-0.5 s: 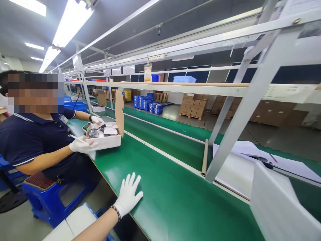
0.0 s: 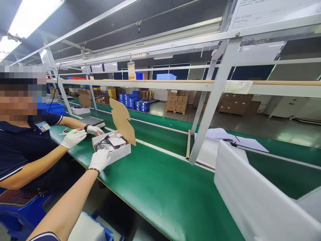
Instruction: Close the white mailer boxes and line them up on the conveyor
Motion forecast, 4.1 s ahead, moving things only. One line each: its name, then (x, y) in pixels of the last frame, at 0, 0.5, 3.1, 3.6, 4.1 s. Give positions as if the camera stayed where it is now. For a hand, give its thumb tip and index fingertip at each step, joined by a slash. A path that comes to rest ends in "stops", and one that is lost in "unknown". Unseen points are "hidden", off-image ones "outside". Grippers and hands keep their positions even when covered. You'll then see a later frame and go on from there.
black marker pen: hidden (216, 213) (237, 180) (257, 188) (221, 214)
white mailer box: (113, 143) (131, 159) (198, 192) (200, 185) (198, 195)
white foam sheet: hidden (185, 165) (191, 197) (207, 201) hidden
left hand: (108, 156)/(107, 153) (145, 175)/(146, 170) unknown

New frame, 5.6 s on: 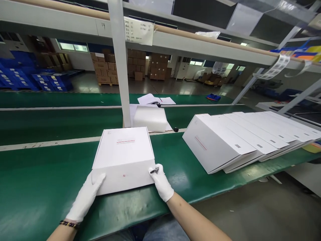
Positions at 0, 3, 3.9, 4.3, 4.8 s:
black marker pen: (154, 171) (160, 116) (128, 182) (190, 154) (180, 141)
white mailer box: (124, 159) (103, 178) (149, 161) (197, 143) (200, 141)
right hand: (148, 167)/(153, 166) (146, 121)/(152, 130) (131, 172)/(128, 165) (184, 149)/(188, 147) (173, 121)/(170, 114)

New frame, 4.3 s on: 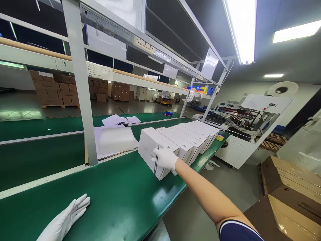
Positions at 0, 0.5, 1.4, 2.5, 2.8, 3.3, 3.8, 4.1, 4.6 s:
black marker pen: (156, 163) (148, 154) (137, 142) (131, 143) (150, 173) (138, 194) (165, 199) (161, 210) outside
white mailer box: (156, 151) (160, 150) (163, 156) stops
white mailer box: hidden hidden hidden hidden hidden hidden (53, 240) (65, 237) (59, 231)
white foam sheet: (115, 141) (115, 141) (115, 141) (121, 124) (134, 150) (127, 164) (156, 160) (151, 164) outside
left hand: (73, 200)/(84, 197) (68, 197)/(81, 194) (71, 199)/(84, 195) (80, 192)/(88, 189) (9, 229)/(10, 217) outside outside/(78, 207) (88, 234)/(99, 204) outside
right hand: (151, 160)/(153, 157) (139, 138)/(136, 132) (137, 138)/(138, 134) (129, 137)/(131, 134) (139, 168)/(146, 169) (126, 189)/(132, 182) (152, 185)/(156, 175) (149, 190)/(150, 184) (103, 237)/(87, 229)

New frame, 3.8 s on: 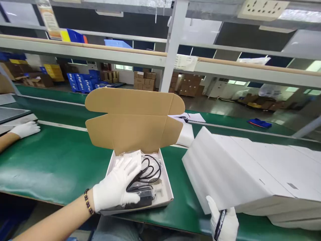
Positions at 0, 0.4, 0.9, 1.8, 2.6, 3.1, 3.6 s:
black marker pen: (220, 225) (210, 229) (151, 197) (149, 175) (158, 188) (166, 200) (156, 188)
white mailer box: (136, 171) (139, 174) (139, 169) (139, 169) (142, 166) (140, 186) (145, 172)
white foam sheet: (221, 173) (213, 173) (134, 174) (140, 175) (140, 168) hidden hidden
left hand: (139, 193)/(145, 163) (145, 184)/(154, 171) (106, 158)/(111, 156) (138, 172)/(134, 157) unknown
right hand: (206, 195)/(212, 189) (201, 197)/(203, 193) (153, 195)/(145, 180) (142, 181)/(150, 156) (163, 142)/(162, 137) (154, 200)/(156, 176) (153, 198)/(155, 173)

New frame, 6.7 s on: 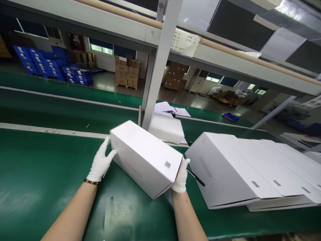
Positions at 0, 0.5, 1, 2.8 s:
black marker pen: (196, 177) (223, 149) (187, 128) outside
white mailer box: (144, 157) (139, 173) (143, 175) (205, 167)
left hand: (119, 150)/(113, 137) (120, 159)/(125, 165) unknown
right hand: (189, 159)/(173, 161) (199, 134)/(189, 145) (170, 127)/(175, 139) (171, 219)/(160, 222)

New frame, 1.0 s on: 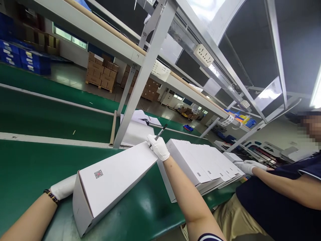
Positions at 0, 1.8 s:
black marker pen: (160, 134) (162, 238)
white mailer box: (115, 182) (170, 166)
right hand: (146, 133)/(150, 143) (144, 213)/(133, 221)

